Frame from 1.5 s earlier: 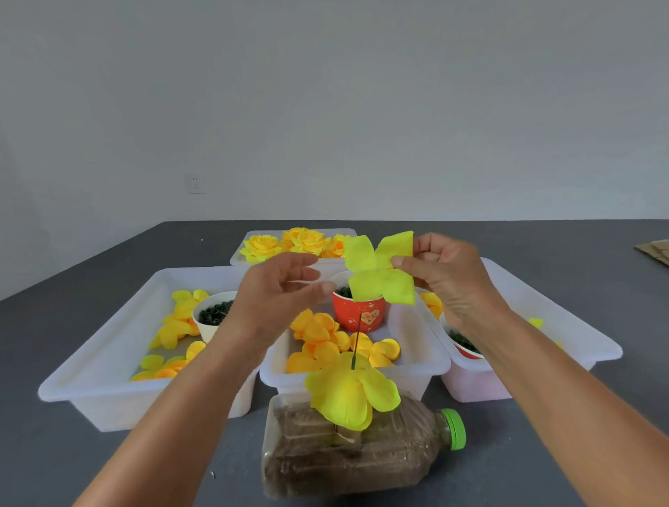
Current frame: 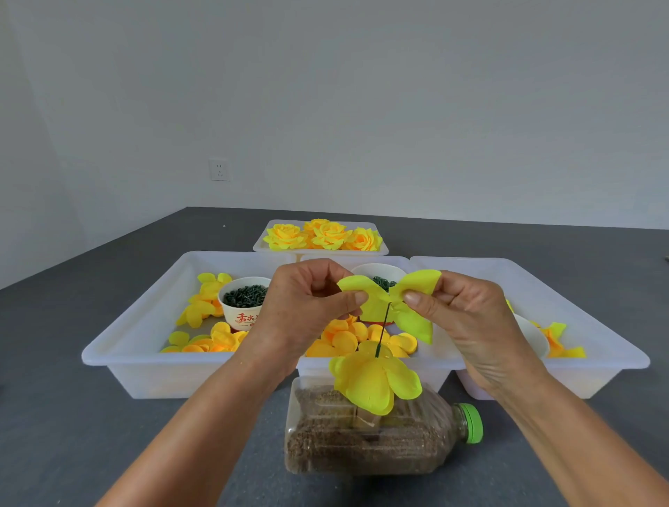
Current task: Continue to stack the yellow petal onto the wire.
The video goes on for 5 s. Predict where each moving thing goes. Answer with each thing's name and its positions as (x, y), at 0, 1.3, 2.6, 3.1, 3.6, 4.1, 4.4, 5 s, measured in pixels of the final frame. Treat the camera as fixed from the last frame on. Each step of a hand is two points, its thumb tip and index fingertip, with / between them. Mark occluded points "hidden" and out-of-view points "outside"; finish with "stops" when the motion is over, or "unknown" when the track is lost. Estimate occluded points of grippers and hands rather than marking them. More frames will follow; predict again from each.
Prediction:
yellow four-lobed fabric petal: (390, 299) (385, 342) (380, 358) (378, 367) (376, 370) (378, 372) (378, 380) (382, 376)
left hand: (365, 297)/(361, 293) (357, 339)/(365, 333) (354, 356)/(369, 343) (350, 363)/(368, 354) (342, 363)/(365, 360) (372, 336)/(371, 343) (377, 356)/(374, 351) (377, 359)/(375, 353)
right hand: (405, 298)/(397, 280) (401, 339)/(390, 328) (396, 364)/(389, 346) (398, 367)/(384, 362) (402, 389)/(382, 374) (367, 353)/(371, 346) (367, 361)/(377, 360) (383, 352)/(380, 350)

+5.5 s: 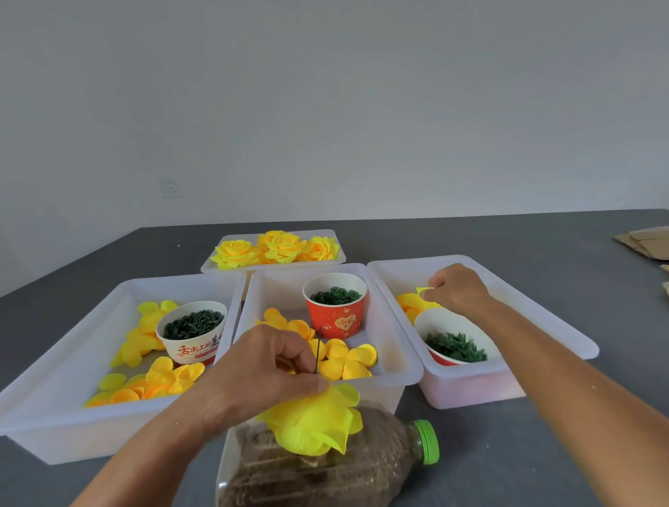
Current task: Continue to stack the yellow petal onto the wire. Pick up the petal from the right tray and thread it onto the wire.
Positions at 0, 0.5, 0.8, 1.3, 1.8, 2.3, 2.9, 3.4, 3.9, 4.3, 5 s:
yellow four-lobed fabric petal: hidden hidden hidden (420, 276) (428, 246) (313, 285) (314, 286) (315, 322) (316, 338) stops
left hand: (328, 384)/(316, 391) (331, 385)/(320, 389) (331, 382)/(319, 387) (327, 383)/(316, 388) (331, 385)/(322, 387) (302, 294)/(297, 284) (296, 301)/(293, 287) (284, 313)/(293, 299) (297, 352)/(305, 312) (281, 334)/(292, 313) (291, 341)/(294, 325)
right hand: (426, 296)/(434, 299) (418, 313)/(420, 310) (427, 305)/(427, 303) (431, 279)/(430, 264) (427, 265)/(437, 240) (332, 311)/(317, 269) (314, 306)/(316, 282) (318, 316)/(320, 307) (328, 336)/(325, 322) (321, 330)/(319, 320) (328, 337)/(325, 321)

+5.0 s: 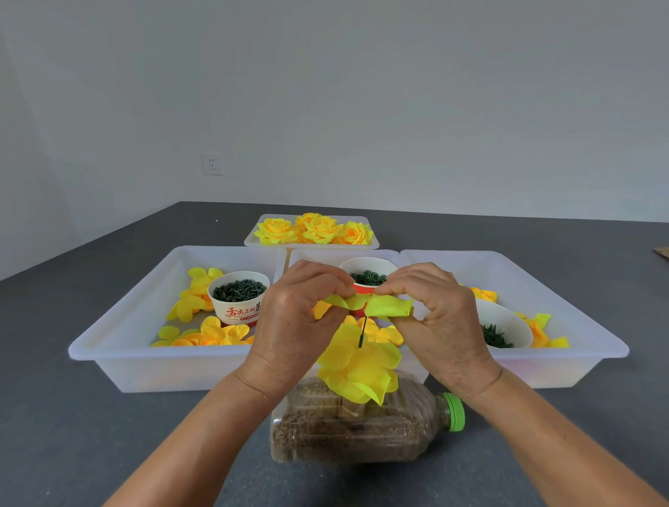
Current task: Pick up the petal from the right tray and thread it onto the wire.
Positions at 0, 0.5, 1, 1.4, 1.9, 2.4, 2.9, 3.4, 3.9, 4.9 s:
yellow four-lobed fabric petal: (367, 304) (366, 317) (359, 332) (359, 340) (356, 343) (356, 353) (354, 358) (360, 360) (361, 367) (364, 359)
left hand: (345, 306)/(350, 292) (340, 316)/(354, 300) (333, 332)/(351, 306) (335, 322)/(343, 320) (335, 324)/(341, 328) (340, 335)/(341, 344) (317, 342)/(344, 345) (359, 341)/(360, 337) (363, 347)/(362, 346) (368, 349)/(362, 352)
right hand: (378, 305)/(377, 291) (377, 317)/(375, 307) (382, 313)/(375, 320) (381, 320)/(370, 322) (371, 332)/(365, 333) (370, 341)/(361, 344) (371, 376)/(360, 361) (363, 345)/(364, 337) (360, 347)/(362, 347) (453, 285)/(455, 286)

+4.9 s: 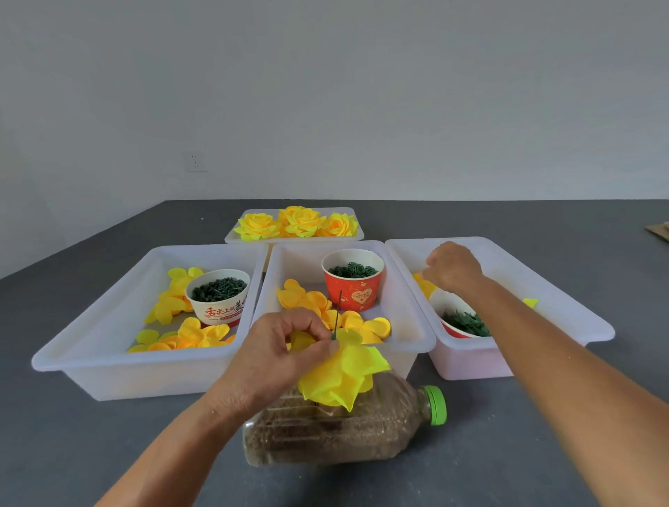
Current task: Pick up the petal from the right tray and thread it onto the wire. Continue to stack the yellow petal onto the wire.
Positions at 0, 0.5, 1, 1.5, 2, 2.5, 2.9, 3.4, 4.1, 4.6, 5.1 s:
yellow four-lobed fabric petal: hidden hidden (435, 251) (417, 247) (357, 242) (326, 243) (330, 271) (334, 294) (337, 299) stops
left hand: (338, 345)/(333, 348) (334, 342)/(329, 348) (334, 341)/(329, 348) (332, 338)/(331, 343) (324, 234)/(318, 242) (314, 246)/(316, 237) (301, 278)/(304, 269) (297, 297)/(303, 287) (306, 296)/(318, 282) (310, 300)/(318, 294) (314, 298)/(322, 286)
right hand: (435, 272)/(437, 274) (430, 291)/(428, 283) (456, 245)/(451, 232) (426, 242)/(425, 228) (366, 223)/(366, 215) (330, 250)/(333, 235) (346, 271)/(340, 265) (354, 276)/(350, 280) (354, 299)/(343, 284) (347, 286)/(344, 286) (344, 291)/(343, 284)

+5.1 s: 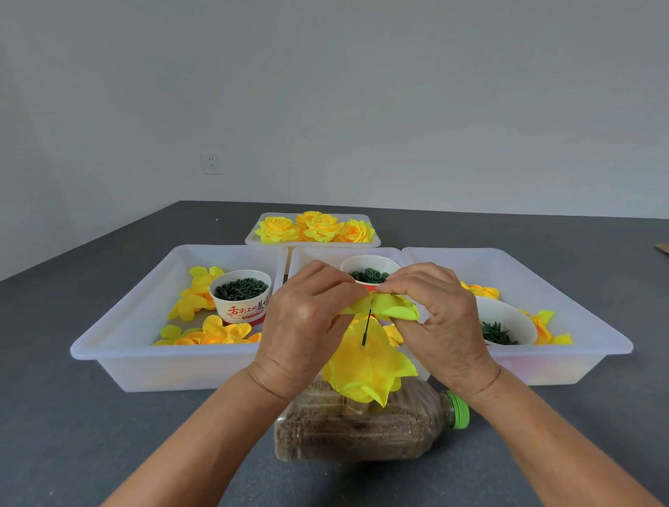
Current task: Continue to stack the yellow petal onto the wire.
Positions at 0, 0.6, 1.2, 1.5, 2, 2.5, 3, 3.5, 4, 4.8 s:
yellow four-lobed fabric petal: (375, 305) (372, 319) (369, 334) (367, 341) (366, 350) (365, 354) (365, 357) (367, 354) (367, 365) (365, 366)
left hand: (349, 301)/(359, 289) (343, 316)/(355, 305) (333, 333)/(347, 325) (333, 337)/(349, 327) (346, 340)/(354, 342) (340, 338)/(353, 348) (330, 353)/(350, 362) (376, 329)/(354, 340) (366, 345)/(364, 338) (369, 340)/(358, 343)
right hand: (382, 295)/(378, 288) (379, 304)/(377, 302) (381, 328)/(379, 319) (380, 330)/(376, 330) (388, 331)/(373, 337) (384, 338)/(371, 346) (389, 345)/(369, 351) (384, 315)/(372, 311) (364, 349)/(361, 336) (362, 347)/(361, 340)

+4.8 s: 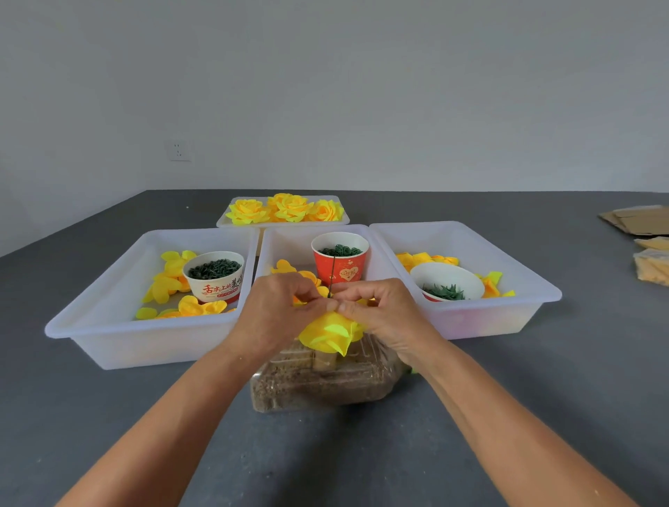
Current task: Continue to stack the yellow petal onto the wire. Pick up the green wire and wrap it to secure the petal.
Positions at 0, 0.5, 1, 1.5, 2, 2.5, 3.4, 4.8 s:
green star-shaped plastic sepal: hidden hidden hidden hidden (447, 278) (441, 272) (332, 248) (329, 296)
left hand: (335, 300)/(325, 303) (335, 302)/(335, 302) (336, 301)/(334, 301) (335, 299)/(333, 299) (336, 301)/(333, 302) (335, 301)/(333, 301) (336, 301)/(332, 302) (320, 296)/(320, 284)
right hand: (328, 307)/(326, 299) (443, 279)/(448, 280) (441, 291)/(447, 282) (449, 280)/(454, 281) (457, 279)/(458, 276) (442, 278)/(447, 265) (339, 247)/(335, 244) (341, 295)/(334, 293)

